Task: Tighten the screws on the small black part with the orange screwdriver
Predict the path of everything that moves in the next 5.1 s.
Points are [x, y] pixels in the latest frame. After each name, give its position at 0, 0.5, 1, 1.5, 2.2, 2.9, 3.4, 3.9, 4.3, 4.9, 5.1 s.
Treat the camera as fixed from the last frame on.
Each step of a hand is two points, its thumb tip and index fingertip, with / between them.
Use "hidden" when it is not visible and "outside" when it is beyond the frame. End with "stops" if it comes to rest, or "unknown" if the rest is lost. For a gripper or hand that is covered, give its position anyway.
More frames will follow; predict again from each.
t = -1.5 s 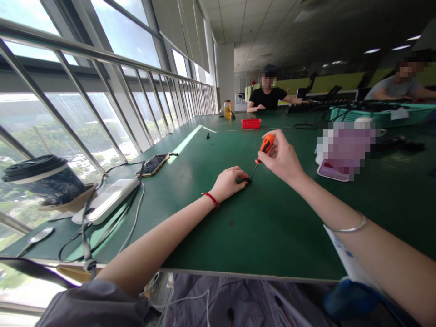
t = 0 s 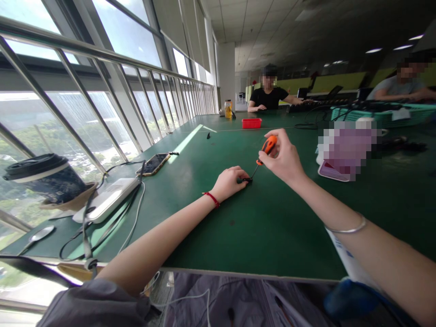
right hand: [258, 154]/[265, 141] [260, 152]/[266, 140] [258, 151]/[264, 142] [257, 152]/[264, 145] [258, 150]/[263, 152] [258, 154]/[262, 146] [259, 153]/[262, 146] [261, 156]/[265, 162] [257, 158]/[261, 164] [254, 155]/[260, 147] [254, 155]/[257, 153]

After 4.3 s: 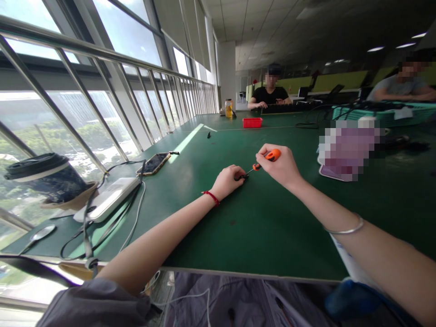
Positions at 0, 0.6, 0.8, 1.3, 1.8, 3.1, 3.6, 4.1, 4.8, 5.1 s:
right hand: [258, 157]/[262, 164] [254, 154]/[261, 146] [255, 155]/[258, 153] [253, 158]/[256, 153] [254, 157]/[257, 148] [252, 158]/[257, 146] [251, 159]/[256, 144] [251, 158]/[256, 147] [253, 159]/[254, 151] [248, 160]/[254, 159]

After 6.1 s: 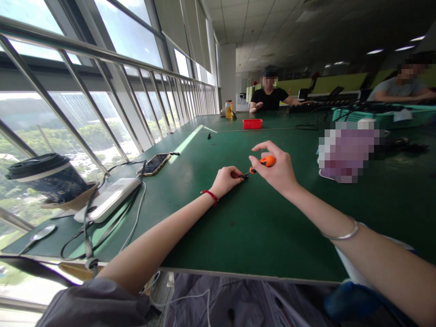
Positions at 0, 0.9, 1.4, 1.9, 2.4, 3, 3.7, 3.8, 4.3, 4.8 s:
right hand: [251, 160]/[254, 154] [250, 159]/[254, 160] [252, 159]/[254, 154] [253, 160]/[256, 148] [253, 159]/[256, 149] [250, 161]/[257, 146] [252, 159]/[256, 153] [253, 160]/[257, 146] stops

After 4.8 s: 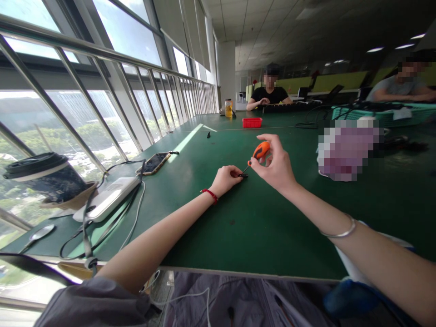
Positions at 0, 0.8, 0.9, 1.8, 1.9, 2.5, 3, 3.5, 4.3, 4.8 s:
orange and black screwdriver: [255, 157] [259, 166] [260, 165] [265, 161] [265, 161] [265, 156] [262, 155] [264, 156] [262, 159] [261, 159]
right hand: [252, 160]/[255, 145] [252, 158]/[257, 168] [253, 158]/[258, 168] [261, 153]/[265, 163] [261, 153]/[264, 163] [263, 148]/[266, 147] [261, 151]/[265, 145] [260, 150]/[266, 142] [261, 151]/[262, 146] [260, 153]/[260, 145]

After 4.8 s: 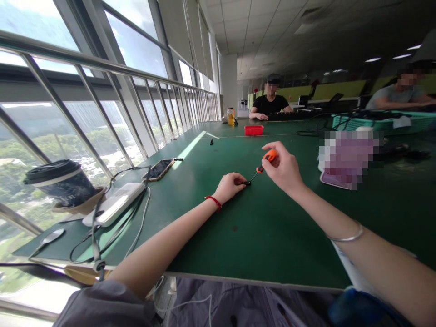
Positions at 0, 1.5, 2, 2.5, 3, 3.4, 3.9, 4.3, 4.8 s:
orange and black screwdriver: [264, 166] [264, 166] [268, 160] [254, 175] stops
right hand: [262, 161]/[263, 153] [263, 156]/[264, 156] [265, 155]/[264, 160] [251, 183]/[251, 180] [251, 184]/[249, 182] stops

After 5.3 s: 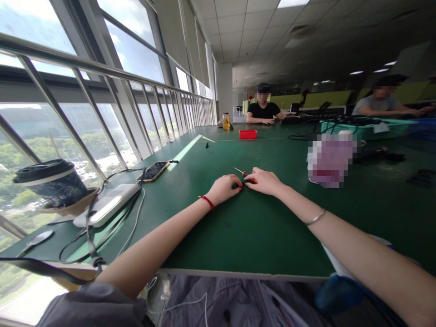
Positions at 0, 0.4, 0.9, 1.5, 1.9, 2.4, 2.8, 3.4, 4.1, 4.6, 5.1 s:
orange and black screwdriver: [248, 176] [248, 177] [248, 177] [248, 177] [248, 177] [248, 177] [248, 176] [252, 165] [252, 160] [257, 160] [257, 159]
small black part: [236, 186] [206, 168] [172, 177] [172, 178] [172, 178] [172, 178] [189, 177] [226, 179] [225, 178] [233, 177] [233, 175]
left hand: [239, 189]/[242, 189] [206, 171]/[207, 171] [172, 177]/[172, 178] [173, 175]/[171, 176] [173, 176]/[171, 177] [172, 174]/[169, 177] [189, 177]/[189, 177] [224, 181]/[228, 175] [222, 180]/[227, 179] [231, 179]/[234, 175] [233, 177]/[235, 176]
right hand: [246, 184]/[244, 180] [246, 185]/[244, 180] [247, 185]/[245, 181] [247, 185]/[244, 181] [247, 185]/[244, 180] [247, 185]/[244, 181] [251, 184]/[244, 178] [252, 168]/[250, 166] [252, 158]/[253, 162] [257, 154]/[259, 159] [256, 155]/[259, 159]

